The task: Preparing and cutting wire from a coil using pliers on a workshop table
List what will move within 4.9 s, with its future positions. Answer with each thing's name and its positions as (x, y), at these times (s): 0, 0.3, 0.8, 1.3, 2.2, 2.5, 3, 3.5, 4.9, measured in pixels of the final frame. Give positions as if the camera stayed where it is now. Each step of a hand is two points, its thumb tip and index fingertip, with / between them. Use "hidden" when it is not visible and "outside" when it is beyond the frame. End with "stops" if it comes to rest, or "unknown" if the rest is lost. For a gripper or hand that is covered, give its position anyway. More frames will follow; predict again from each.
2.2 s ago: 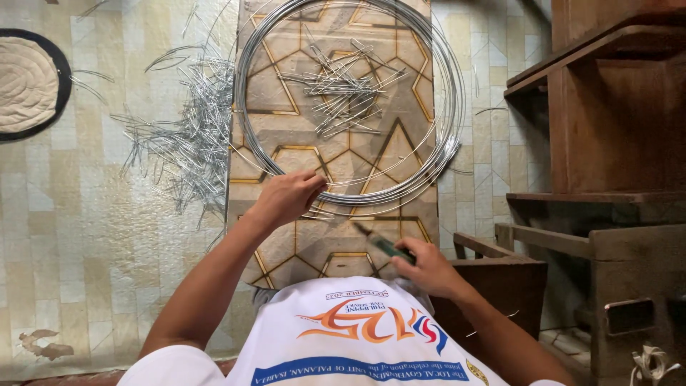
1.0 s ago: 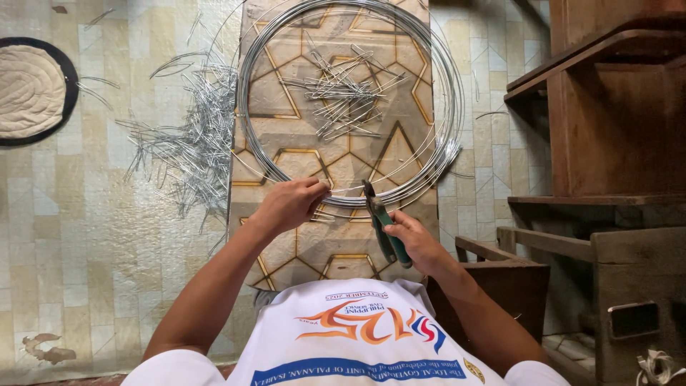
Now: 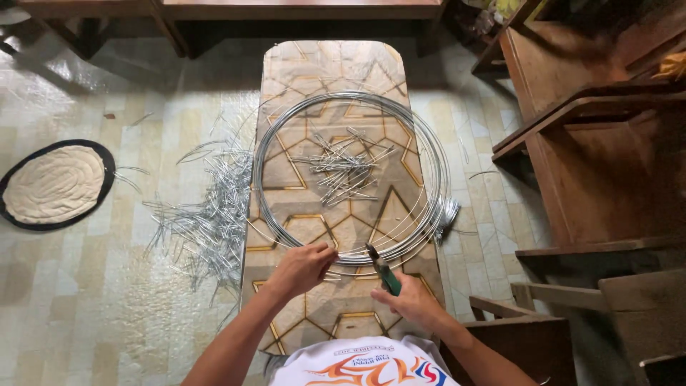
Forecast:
green-handled cutting pliers: (386, 273) (383, 272) (384, 278) (384, 308) (377, 300) stops
left hand: (335, 259)/(330, 260) (334, 260)/(331, 258) (333, 257)/(329, 258) (329, 257)/(328, 256) (325, 265)/(326, 264) (333, 256)/(334, 254) (341, 257)/(346, 257) (347, 273)/(346, 270) (353, 273)/(348, 260)
right hand: (371, 293)/(387, 293) (375, 286)/(385, 292) (381, 296)/(378, 286) (385, 322)/(388, 296) (372, 244)/(367, 237) (371, 236)/(365, 225) (371, 232)/(365, 222) (375, 248)/(368, 241) (376, 253)/(378, 249)

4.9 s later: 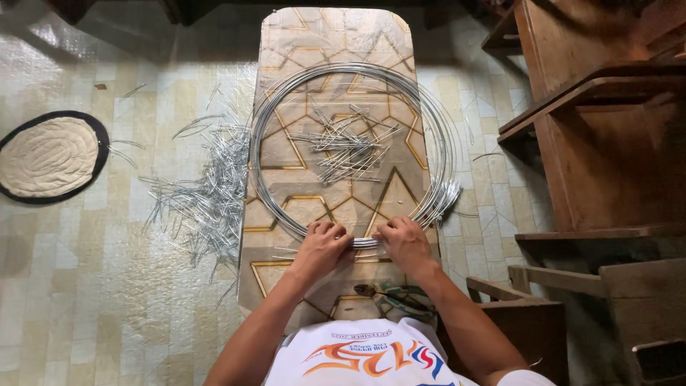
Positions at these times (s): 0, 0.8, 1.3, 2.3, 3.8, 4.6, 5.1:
few short wire pieces: (285, 253) (285, 253) (285, 253) (285, 253) (277, 255) (288, 217) (289, 218)
left hand: (353, 256)/(349, 242) (283, 221)/(285, 221) (324, 240)/(327, 225) (363, 270)/(354, 219) (330, 263)/(329, 258) (296, 208)/(303, 199) (295, 208)/(303, 201)
right hand: (377, 236)/(379, 232) (315, 245)/(325, 248) (329, 240)/(332, 235) (360, 243)/(355, 236) (365, 244)/(365, 241) (355, 239)/(353, 237) (354, 240)/(351, 239)

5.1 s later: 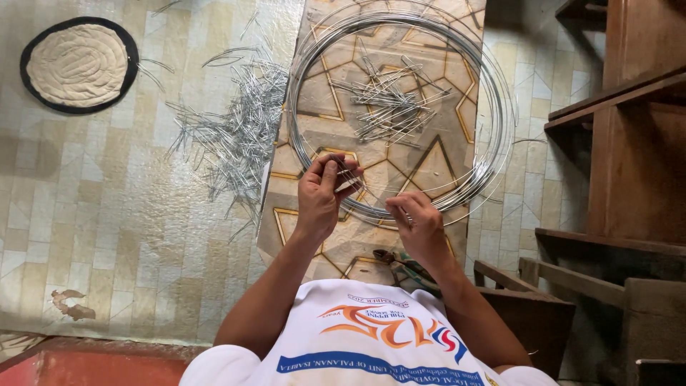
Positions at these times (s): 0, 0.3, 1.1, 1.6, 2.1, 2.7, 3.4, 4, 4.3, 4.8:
few short wire pieces: (345, 174) (345, 176) (346, 179) (350, 174) (367, 178) (360, 181) (352, 182) (351, 183) (350, 186) (356, 207)
left hand: (332, 162)/(342, 156) (326, 160)/(333, 157) (326, 165)/(334, 163) (326, 158)/(331, 158) (339, 169)/(349, 167) (361, 184)/(363, 181) (347, 176)/(344, 176) (347, 177)/(345, 177) (347, 180)/(345, 178) (349, 200)/(352, 201)
right hand: (388, 206)/(385, 204) (385, 208)/(382, 201) (382, 211)/(377, 207) (368, 201)/(366, 187) (378, 188)/(373, 186) (377, 191)/(370, 194) (388, 200)/(384, 195) (389, 199)/(386, 199) (389, 201)/(385, 200) (383, 211)/(376, 210)

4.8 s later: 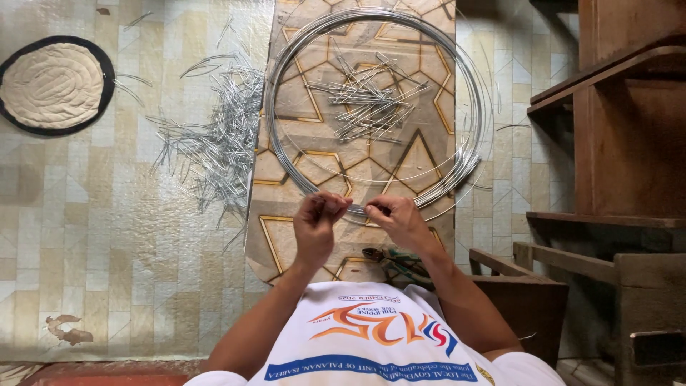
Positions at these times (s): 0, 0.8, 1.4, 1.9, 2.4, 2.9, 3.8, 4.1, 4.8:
few short wire pieces: (337, 208) (319, 225) (341, 226) stops
left hand: (333, 201)/(335, 202) (321, 236)/(329, 222) (363, 212)/(365, 205) (377, 203)/(377, 202) (401, 214)/(401, 212) (393, 214)/(392, 214) (386, 219)/(380, 221) (393, 198)/(394, 195) (417, 215)/(413, 214)
right hand: (368, 209)/(362, 209) (367, 209)/(363, 209) (368, 207)/(365, 206) (394, 203)/(412, 194) (370, 215)/(407, 201) (369, 208)/(402, 198) (387, 206)/(395, 205) (389, 208)/(393, 207) (383, 234)/(383, 226)

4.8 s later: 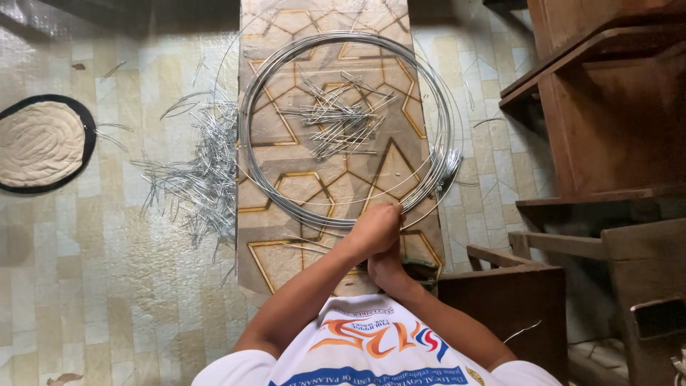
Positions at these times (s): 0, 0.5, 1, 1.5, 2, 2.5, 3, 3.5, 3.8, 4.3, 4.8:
green-handled cutting pliers: (414, 270) (414, 270) (414, 270) (414, 270) (379, 267) (389, 263) (388, 239) (387, 234) (386, 232) (381, 234) (377, 235)
left hand: (400, 219)/(397, 219) (397, 219)/(393, 221) (401, 207)/(397, 215) (404, 208)/(404, 211) (354, 215)/(358, 210) (339, 216)/(342, 211) (338, 226)/(341, 222) (340, 226)/(343, 224) (339, 230)/(342, 228) (337, 231)/(340, 229) (349, 229)/(373, 215)
right hand: (375, 243)/(374, 235) (381, 248)/(380, 242) (372, 248)/(375, 247) (371, 249)/(376, 240) (369, 270)/(376, 241) (396, 275)/(398, 266) (394, 242)/(390, 244) (388, 239)/(388, 232) (373, 254)/(388, 246) (369, 249)/(382, 252) (365, 251)/(379, 253)

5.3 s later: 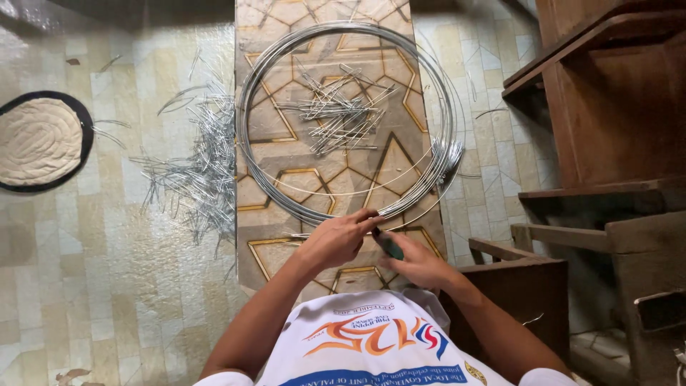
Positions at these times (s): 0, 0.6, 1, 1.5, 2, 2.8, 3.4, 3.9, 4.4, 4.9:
green-handled cutting pliers: (388, 246) (391, 259) (386, 267) stops
coil of silver wire: (346, 124) (348, 131) (346, 134) (347, 139) (348, 138) (347, 128) stops
few short wire pieces: (299, 239) (299, 239) (299, 239) (299, 239) (299, 239) (299, 239) (324, 248) (305, 221) (322, 196) (319, 192)
left hand: (359, 236)/(382, 222) (346, 223)/(345, 226) (352, 233)/(350, 235) (357, 233)/(357, 232) (355, 232)/(360, 228) (343, 165)/(348, 146) (304, 246)/(304, 232) (300, 210)/(300, 210) (321, 186)/(337, 184) (343, 205)/(335, 201)
right hand: (379, 260)/(378, 235) (387, 270)/(392, 247) (372, 228)/(367, 222) (365, 229)/(366, 226) (370, 230)/(368, 226) (365, 238)/(365, 229) (364, 223)/(371, 216) (364, 221)/(371, 214) (364, 221)/(371, 214) (357, 218)/(358, 213)

